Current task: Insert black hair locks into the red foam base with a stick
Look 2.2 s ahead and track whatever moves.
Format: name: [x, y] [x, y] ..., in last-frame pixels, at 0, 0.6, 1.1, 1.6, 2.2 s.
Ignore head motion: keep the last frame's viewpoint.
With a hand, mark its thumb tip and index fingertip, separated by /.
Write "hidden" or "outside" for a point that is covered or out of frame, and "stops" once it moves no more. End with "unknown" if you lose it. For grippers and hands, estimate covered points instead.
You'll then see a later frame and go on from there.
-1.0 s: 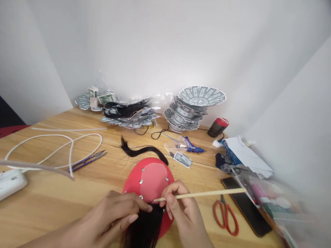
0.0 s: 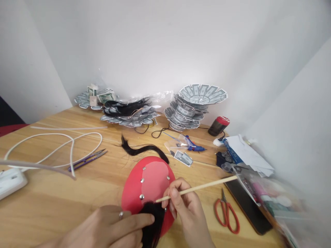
thin wooden stick: [197, 188] [196, 189] [196, 190] [196, 189] [192, 182]
left hand: [134, 237]/[139, 240] [140, 244]/[146, 237] unknown

